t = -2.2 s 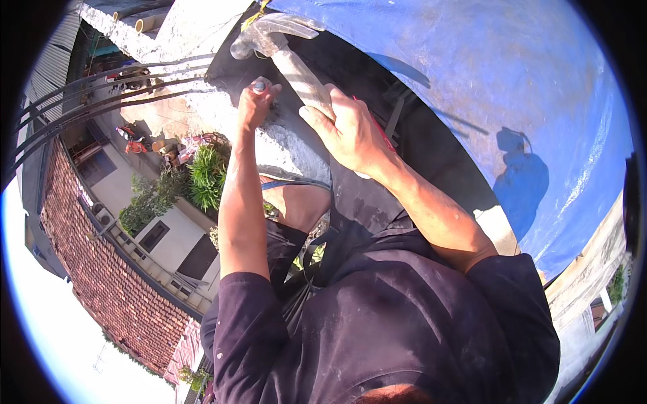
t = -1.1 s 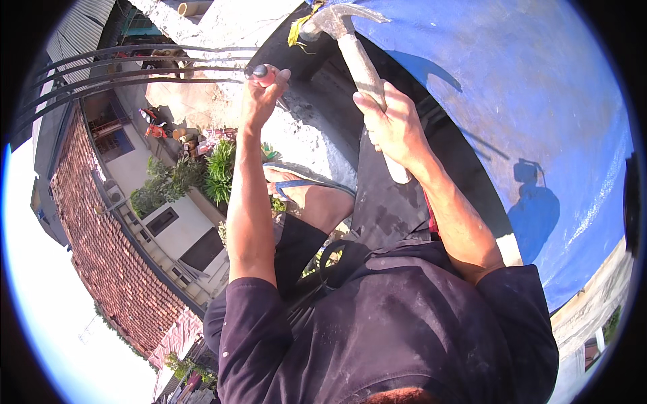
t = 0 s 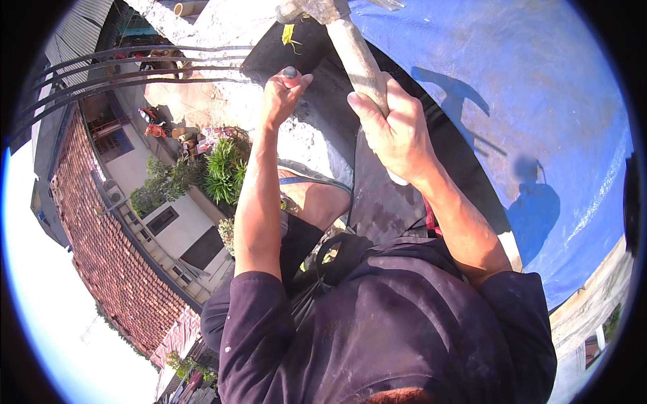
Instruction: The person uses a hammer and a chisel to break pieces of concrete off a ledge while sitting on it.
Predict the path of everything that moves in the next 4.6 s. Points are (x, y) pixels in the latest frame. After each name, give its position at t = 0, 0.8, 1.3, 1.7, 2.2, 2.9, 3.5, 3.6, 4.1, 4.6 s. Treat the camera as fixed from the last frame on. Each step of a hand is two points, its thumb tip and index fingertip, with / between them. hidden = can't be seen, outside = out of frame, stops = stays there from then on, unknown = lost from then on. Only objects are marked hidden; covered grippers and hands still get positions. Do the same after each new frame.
claw hammer with wooden handle: (360, 65) (321, 91) (378, 86) (376, 99) (390, 100) (404, 105) (383, 107) (391, 107) (328, 109) (317, 98)
steel chisel with red grip: (291, 82) (280, 93) (271, 98) (297, 82) (295, 80) (276, 68) (298, 69) (301, 57) (206, 110) (219, 115)
left hand: (311, 78)/(301, 89) (300, 89)/(295, 93) (262, 85)/(267, 91) (314, 74)/(303, 85) (312, 72)/(302, 80) (291, 56)/(287, 69) (318, 65)/(307, 74) (319, 39)/(310, 52) (186, 96)/(193, 104) (195, 101)/(206, 109)
right hand: (351, 99)/(364, 96) (331, 129)/(348, 119) (370, 116)/(378, 115) (377, 126)/(380, 127) (388, 127)/(386, 130) (398, 130)/(394, 135) (384, 135)/(381, 138) (390, 136)/(389, 140) (339, 121)/(349, 113) (328, 114)/(341, 109)

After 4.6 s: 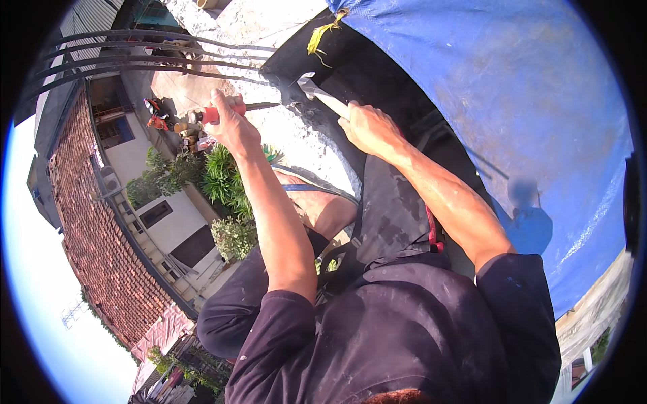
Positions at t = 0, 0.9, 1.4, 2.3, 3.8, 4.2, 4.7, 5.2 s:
claw hammer with wooden handle: (335, 105) (329, 104) (344, 112) (343, 99) (337, 67) (319, 62) (332, 73) (326, 78)
steel chisel with red grip: (236, 110) (239, 111) (256, 103) (253, 79) (275, 81) (283, 76) (291, 72) (291, 77)
left hand: (213, 93)/(223, 102) (227, 91)/(236, 100) (246, 81)/(251, 93) (265, 65)/(262, 74) (291, 70)/(287, 80) (297, 66)/(293, 74) (306, 64)/(300, 74) (309, 68)/(305, 69)
right hand: (343, 123)/(356, 119) (338, 120)/(348, 115) (351, 126)/(359, 127) (348, 121)/(364, 125) (332, 103)/(343, 99) (318, 93)/(331, 86) (332, 96)/(347, 89) (335, 99)/(350, 94)

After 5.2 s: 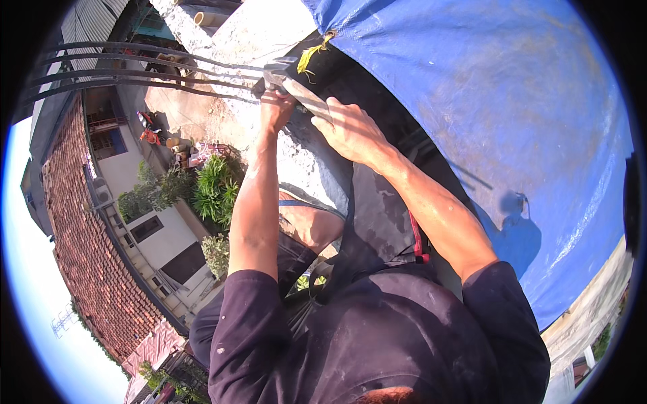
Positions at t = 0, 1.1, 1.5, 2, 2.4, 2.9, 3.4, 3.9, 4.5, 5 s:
claw hammer with wooden handle: (309, 100) (334, 74) (315, 90) (327, 88) (326, 95) (316, 100) (312, 101) (339, 87) (335, 70) (320, 98)
steel chisel with red grip: (277, 99) (281, 94) (271, 104) (283, 99) (287, 97) (283, 101) (277, 107) (285, 98) (288, 96) (290, 99)
left hand: (294, 90)/(290, 91) (304, 87)/(291, 98) (293, 93)/(285, 102) (304, 91)/(295, 99) (305, 92)/(297, 99) (302, 94)/(298, 96) (296, 98)/(289, 104) (306, 93)/(297, 100) stops
right hand: (318, 120)/(332, 115) (321, 108)/(332, 107) (313, 117)/(326, 115) (322, 115)/(337, 116) (324, 117)/(339, 118) (316, 122)/(330, 120) (311, 125)/(324, 124) (334, 115)/(348, 114) (325, 96)/(334, 96) (320, 121)/(337, 122)

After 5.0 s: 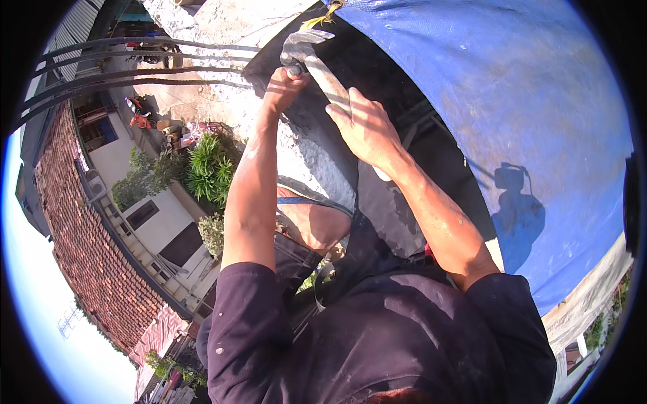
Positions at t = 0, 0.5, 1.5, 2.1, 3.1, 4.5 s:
claw hammer with wooden handle: (329, 83) (334, 84) (327, 95) (330, 100) (339, 96) (397, 113)
steel chisel with red grip: (290, 79) (293, 89) (292, 94) (297, 92) (298, 94) (321, 96)
left hand: (308, 75)/(300, 80) (311, 85)/(305, 86) (312, 89)/(307, 87) (312, 92)/(305, 90) (317, 94)/(309, 92) (334, 93)/(331, 90)
right hand: (329, 110)/(347, 111) (330, 112)/(347, 114) (330, 115)/(343, 114) (333, 123)/(346, 124) (338, 121)/(351, 123) (390, 141)/(390, 148)

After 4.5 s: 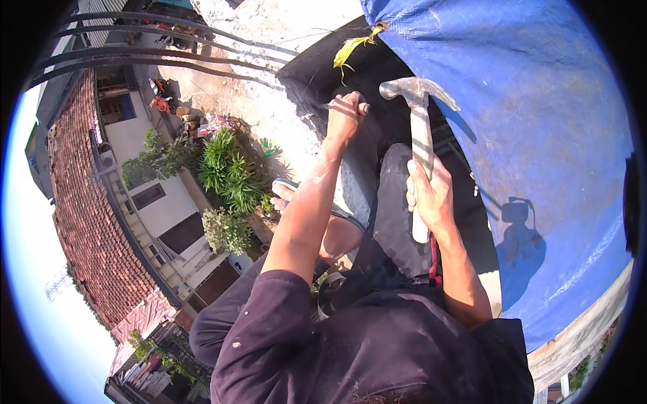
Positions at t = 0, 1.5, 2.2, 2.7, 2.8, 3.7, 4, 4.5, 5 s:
claw hammer with wooden handle: (422, 136) (387, 110) (373, 123) (410, 142) (406, 148) (386, 113) (383, 113) (353, 116) (363, 101)
steel chisel with red grip: (349, 108) (315, 95) (322, 104) (328, 93) (323, 91) (322, 92) stops
left hand: (361, 107)/(359, 103) (334, 97)/(331, 93) (334, 102)/(335, 98) (341, 96)/(340, 92) (336, 97)/(331, 89) (332, 101)/(331, 96) (324, 98)/(328, 91) stops
right hand: (411, 162)/(410, 168) (375, 138)/(389, 129) (373, 146)/(382, 141) (401, 168)/(405, 162) (400, 173)/(405, 162) (375, 141)/(382, 141) (373, 140)/(380, 142) (351, 136)/(364, 134) (353, 128)/(365, 129)

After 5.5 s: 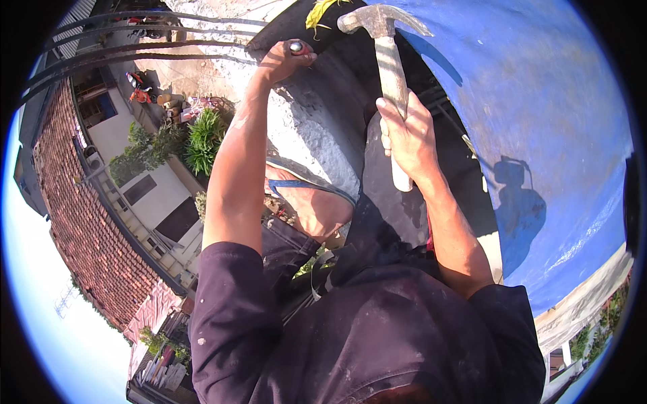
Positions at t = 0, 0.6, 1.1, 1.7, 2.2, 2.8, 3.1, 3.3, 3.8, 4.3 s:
claw hammer with wooden handle: (392, 76) (407, 150) (408, 146) (400, 144) (405, 145) (413, 164) (401, 174) (406, 200) (388, 213) (480, 212)
steel chisel with red grip: (294, 54) (264, 119) (321, 133) (313, 123) (274, 129) (294, 131) (299, 127) (301, 123) (304, 117) (341, 109)
left hand: (312, 56)/(309, 51) (257, 73)/(258, 88) (313, 108)/(321, 113) (312, 107)/(310, 106) (262, 110)/(269, 121) (305, 106)/(302, 121) (317, 107)/(311, 127) (325, 107)/(316, 125) (328, 100)/(321, 112) (361, 92)/(346, 102)
right hand: (378, 101)/(386, 113) (396, 170)/(405, 174) (398, 159)/(404, 163) (390, 155)/(396, 160) (392, 154)/(399, 159) (400, 190)/(410, 189) (394, 213)/(405, 197) (386, 251)/(400, 218) (377, 254)/(390, 221) (436, 258)/(449, 216)

